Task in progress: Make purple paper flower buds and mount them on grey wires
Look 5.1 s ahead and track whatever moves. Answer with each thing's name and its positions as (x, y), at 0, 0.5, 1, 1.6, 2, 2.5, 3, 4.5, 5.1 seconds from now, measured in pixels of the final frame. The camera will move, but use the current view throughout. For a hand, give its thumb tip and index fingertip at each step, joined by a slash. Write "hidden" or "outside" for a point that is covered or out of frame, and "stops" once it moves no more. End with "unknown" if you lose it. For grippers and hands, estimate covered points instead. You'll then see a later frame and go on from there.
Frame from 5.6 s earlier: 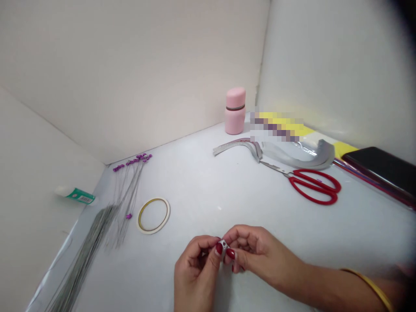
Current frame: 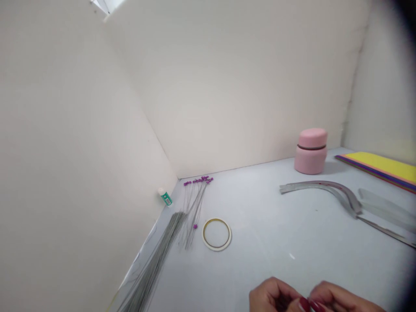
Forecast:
small folded white paper piece: hidden hidden (310, 302) (307, 302) (307, 296) (304, 291) (303, 289) (307, 293) (306, 294)

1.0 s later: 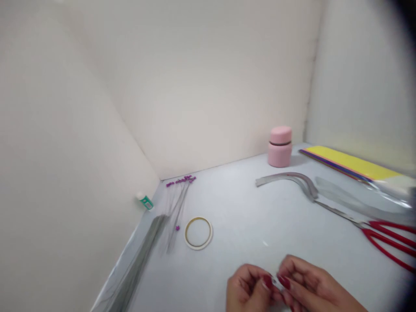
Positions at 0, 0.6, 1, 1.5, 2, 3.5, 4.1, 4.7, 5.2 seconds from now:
small folded white paper piece: (276, 283) (274, 284) (274, 278) (271, 274) (270, 272) (274, 275) stops
left hand: (267, 271)/(268, 280) (272, 275)/(271, 281) (282, 285)/(274, 279) (277, 280)/(270, 275) (276, 278)/(268, 272) (275, 284)/(271, 277) (274, 275)/(268, 271) (276, 280)/(271, 275) (278, 291)/(277, 282)
right hand: (273, 274)/(283, 287) (277, 284)/(273, 287) (277, 278)/(276, 286) (278, 277)/(275, 284) (276, 274)/(273, 276) (276, 279)/(276, 283) (277, 277)/(272, 283) (275, 279)/(281, 285) (277, 280)/(284, 287)

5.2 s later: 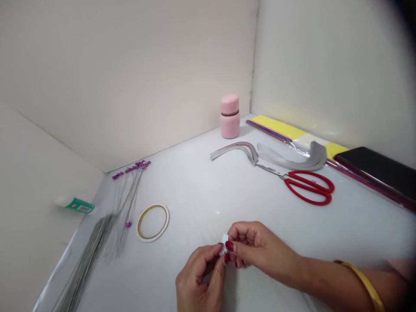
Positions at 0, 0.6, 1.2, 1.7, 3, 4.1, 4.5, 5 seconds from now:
small folded white paper piece: (224, 245) (224, 247) (224, 253) (224, 251) (226, 251) (232, 257) (231, 258) (228, 256)
left hand: (226, 258)/(226, 250) (227, 254)/(223, 245) (223, 258)/(226, 249) (223, 258)/(226, 248) (226, 260)/(227, 250) (229, 266)/(237, 259) (230, 265)/(233, 256) (230, 265)/(231, 254)
right hand: (224, 250)/(231, 252) (225, 238)/(227, 249) (222, 249)/(228, 252) (223, 249)/(229, 253) (229, 253)/(232, 255) (235, 261)/(240, 263) (234, 256)/(239, 261) (229, 258)/(236, 256)

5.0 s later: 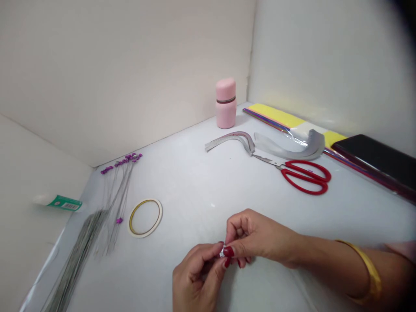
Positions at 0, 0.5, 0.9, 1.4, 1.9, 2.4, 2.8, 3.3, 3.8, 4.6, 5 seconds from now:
left hand: (225, 259)/(225, 249) (225, 260)/(225, 251) (223, 258)/(224, 249) (223, 259)/(225, 250) (224, 259)/(216, 238) (213, 251)/(222, 264) (216, 248)/(221, 269) (215, 246)/(217, 264) (218, 247)/(223, 263) (221, 255)/(223, 267) (211, 240)/(219, 256)
right hand: (224, 253)/(231, 250) (226, 255)/(230, 255) (225, 247)/(230, 257) (225, 251)/(230, 262) (224, 254)/(230, 259) (220, 255)/(227, 258) (224, 264)/(219, 257) (222, 258)/(218, 258) (224, 256)/(216, 255) (226, 261)/(218, 258) (222, 254)/(219, 254)

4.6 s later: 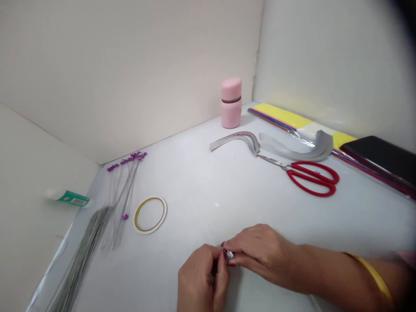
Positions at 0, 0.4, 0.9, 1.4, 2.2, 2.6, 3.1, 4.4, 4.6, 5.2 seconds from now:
small folded white paper piece: (229, 255) (226, 246) (228, 251) (226, 249) (234, 259) (234, 261) (228, 255) (225, 246) (226, 246) (222, 247)
left hand: (227, 253)/(227, 265) (217, 237)/(224, 254) (227, 248)/(227, 264) (226, 250)/(227, 265) (223, 256)/(234, 266) (228, 251)/(232, 268) (227, 247)/(229, 268) (214, 240)/(222, 255) (225, 244)/(228, 253) (221, 244)/(224, 248)
right hand: (231, 258)/(223, 256) (228, 252)/(224, 252) (227, 257)/(224, 257) (227, 255)/(227, 250) (224, 242)/(235, 269) (223, 249)/(238, 278) (224, 237)/(236, 279) (233, 248)/(230, 256) (238, 248)/(230, 255) (230, 255)/(233, 265)

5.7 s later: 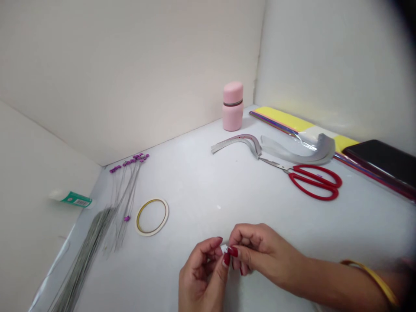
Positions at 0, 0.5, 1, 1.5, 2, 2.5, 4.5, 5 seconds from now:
left hand: (229, 254)/(220, 242) (226, 251)/(220, 237) (225, 248)/(234, 266) (230, 253)/(233, 274) (227, 257)/(233, 250) (227, 260)/(232, 246) (229, 248)/(223, 246) (219, 249)/(216, 244)
right hand: (228, 249)/(233, 257) (228, 241)/(234, 248) (228, 247)/(236, 254) (230, 256)/(240, 267) (226, 248)/(237, 261) (229, 243)/(237, 261) (228, 233)/(233, 243) (321, 187)/(302, 175)

